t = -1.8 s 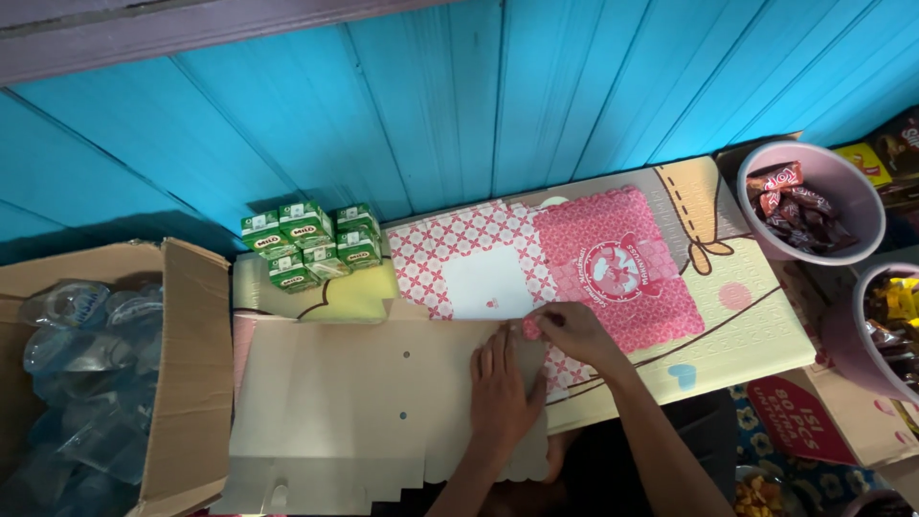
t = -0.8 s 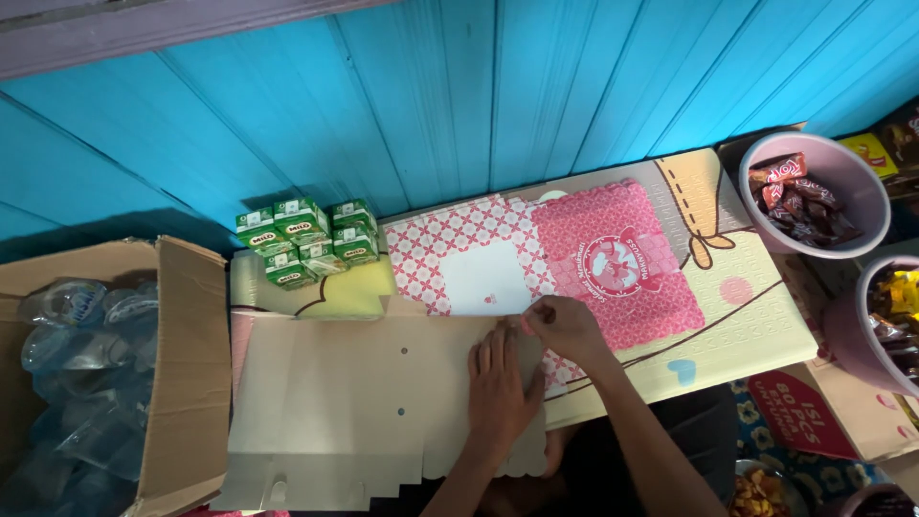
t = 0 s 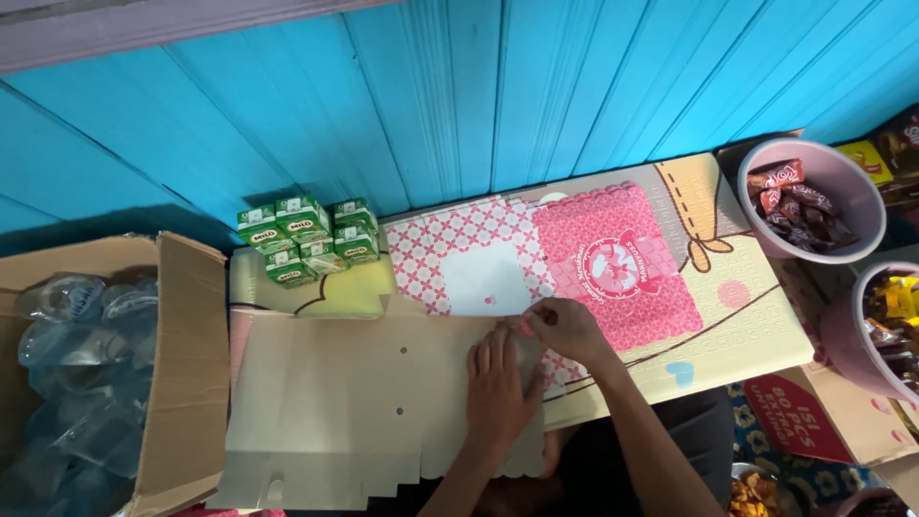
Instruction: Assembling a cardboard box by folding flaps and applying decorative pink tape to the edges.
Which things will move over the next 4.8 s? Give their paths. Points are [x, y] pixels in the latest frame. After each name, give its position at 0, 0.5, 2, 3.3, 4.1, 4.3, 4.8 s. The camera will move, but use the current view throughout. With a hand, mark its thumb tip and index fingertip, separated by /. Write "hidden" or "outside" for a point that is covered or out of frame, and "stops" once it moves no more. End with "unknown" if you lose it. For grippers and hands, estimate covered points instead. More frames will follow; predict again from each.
pink and grey cardboard box blank: [388, 398] [388, 399] [389, 403] [653, 355] [571, 310] [553, 322] [547, 316]
left hand: [543, 371]/[511, 330] [538, 372]/[510, 329] [552, 386]/[530, 340] [487, 465]/[471, 422] [481, 453]/[485, 443] [462, 435]/[464, 441] [459, 427]/[470, 447]
right hand: [533, 321]/[531, 323] [539, 322]/[530, 320] [544, 329]/[540, 327] [819, 488]/[797, 467] [511, 434]/[512, 432] [485, 436]/[482, 431] [484, 428]/[484, 462]

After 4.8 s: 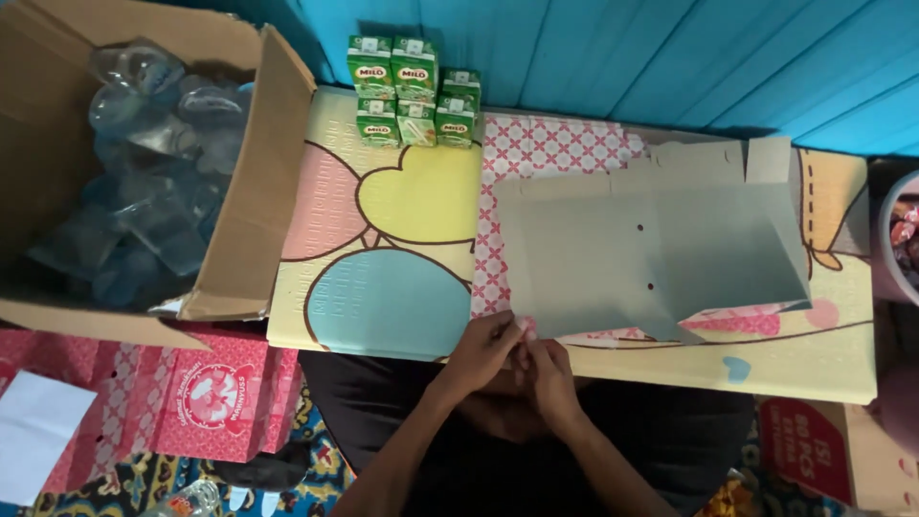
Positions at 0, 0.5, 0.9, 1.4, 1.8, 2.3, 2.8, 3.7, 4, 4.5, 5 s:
right hand: [533, 334]/[524, 363] [527, 341]/[525, 370] [527, 345]/[520, 369] [533, 347]/[518, 364] [525, 344]/[518, 368] [520, 344]/[513, 365] [530, 341]/[516, 363] [521, 348]/[517, 369] [532, 343]/[518, 366] stops

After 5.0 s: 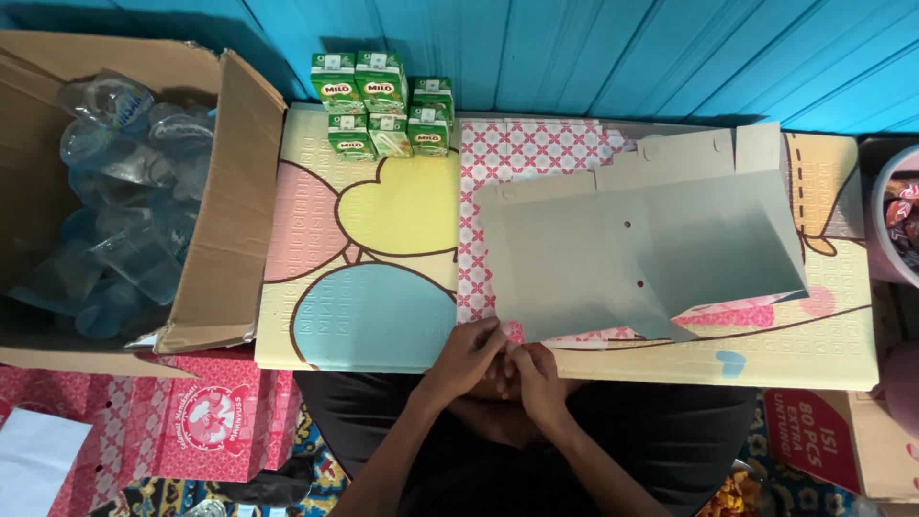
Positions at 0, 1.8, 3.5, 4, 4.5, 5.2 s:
pink and grey cardboard box blank: [636, 240] [442, 278] [442, 278] [622, 256] [662, 223] [656, 234]
right hand: [515, 345]/[509, 372] [354, 396]/[354, 392] [459, 365]/[450, 335] [582, 346]/[582, 335] [550, 362]/[546, 346] [533, 337]/[528, 328]

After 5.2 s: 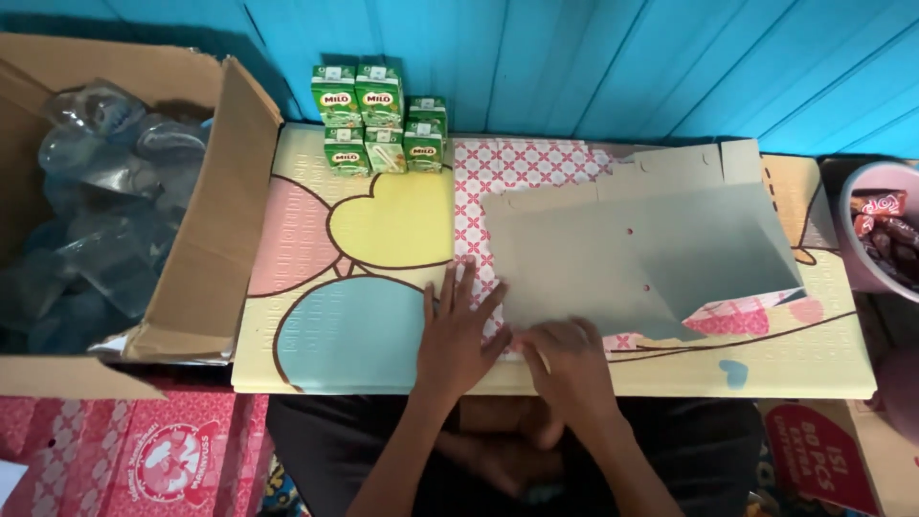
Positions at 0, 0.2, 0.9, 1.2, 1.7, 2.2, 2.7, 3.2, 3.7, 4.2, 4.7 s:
right hand: [525, 349]/[520, 340] [530, 362]/[529, 360] [527, 339]/[530, 315] [524, 385]/[533, 351] [506, 391]/[534, 346] [505, 388]/[526, 343] [505, 387]/[523, 344] [508, 386]/[533, 345] [505, 386]/[524, 343] stops

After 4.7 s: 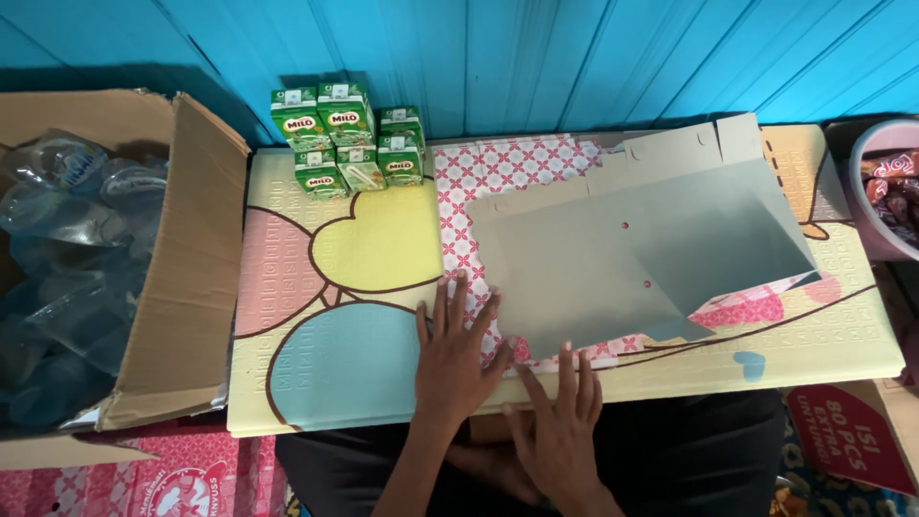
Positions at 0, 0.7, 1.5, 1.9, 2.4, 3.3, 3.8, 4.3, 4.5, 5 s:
pink and grey cardboard box blank: [636, 241] [632, 254] [614, 300] stops
left hand: [510, 345]/[495, 291] [513, 375]/[507, 369] [529, 450]/[527, 470] [527, 462]/[524, 472] [515, 462]/[525, 470] stops
right hand: [505, 407]/[520, 362] [533, 414]/[513, 409] [548, 431]/[535, 475] [539, 439]/[519, 471] [521, 449]/[507, 471] [533, 441]/[528, 489] [521, 453]/[515, 479] [540, 438]/[523, 479] [526, 441]/[519, 483] [517, 453]/[509, 473]

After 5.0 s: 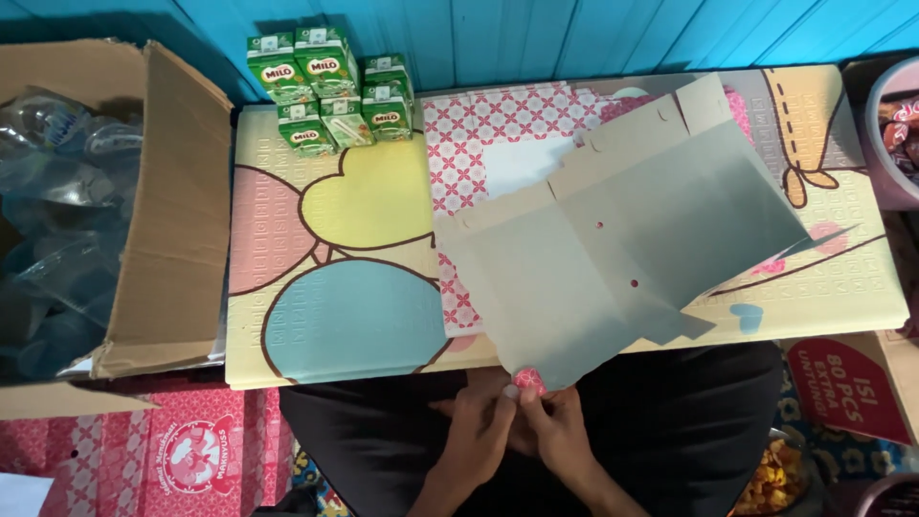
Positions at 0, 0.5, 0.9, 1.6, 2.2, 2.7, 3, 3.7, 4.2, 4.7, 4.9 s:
pink and grey cardboard box blank: [615, 241] [618, 239] [617, 240] [615, 238] [605, 239] [593, 252] [578, 258] [574, 255] [613, 194] stops
left hand: [514, 394]/[526, 403] [515, 392]/[526, 403] [515, 394]/[524, 405] [514, 392]/[521, 403] [493, 393]/[498, 371] [508, 392]/[515, 397] [510, 386]/[520, 388] [504, 375]/[518, 387] [529, 389]/[520, 388] [477, 332]/[477, 311] [471, 318]/[472, 309]
right hand: [522, 389]/[514, 410] [539, 379]/[525, 389] [535, 378]/[527, 417] [537, 377]/[523, 385] [566, 364]/[546, 388] [562, 358]/[544, 394] [553, 361]/[533, 390] [584, 339]/[547, 367] [588, 336]/[575, 352] [501, 330]/[493, 311] [512, 338]/[505, 326]

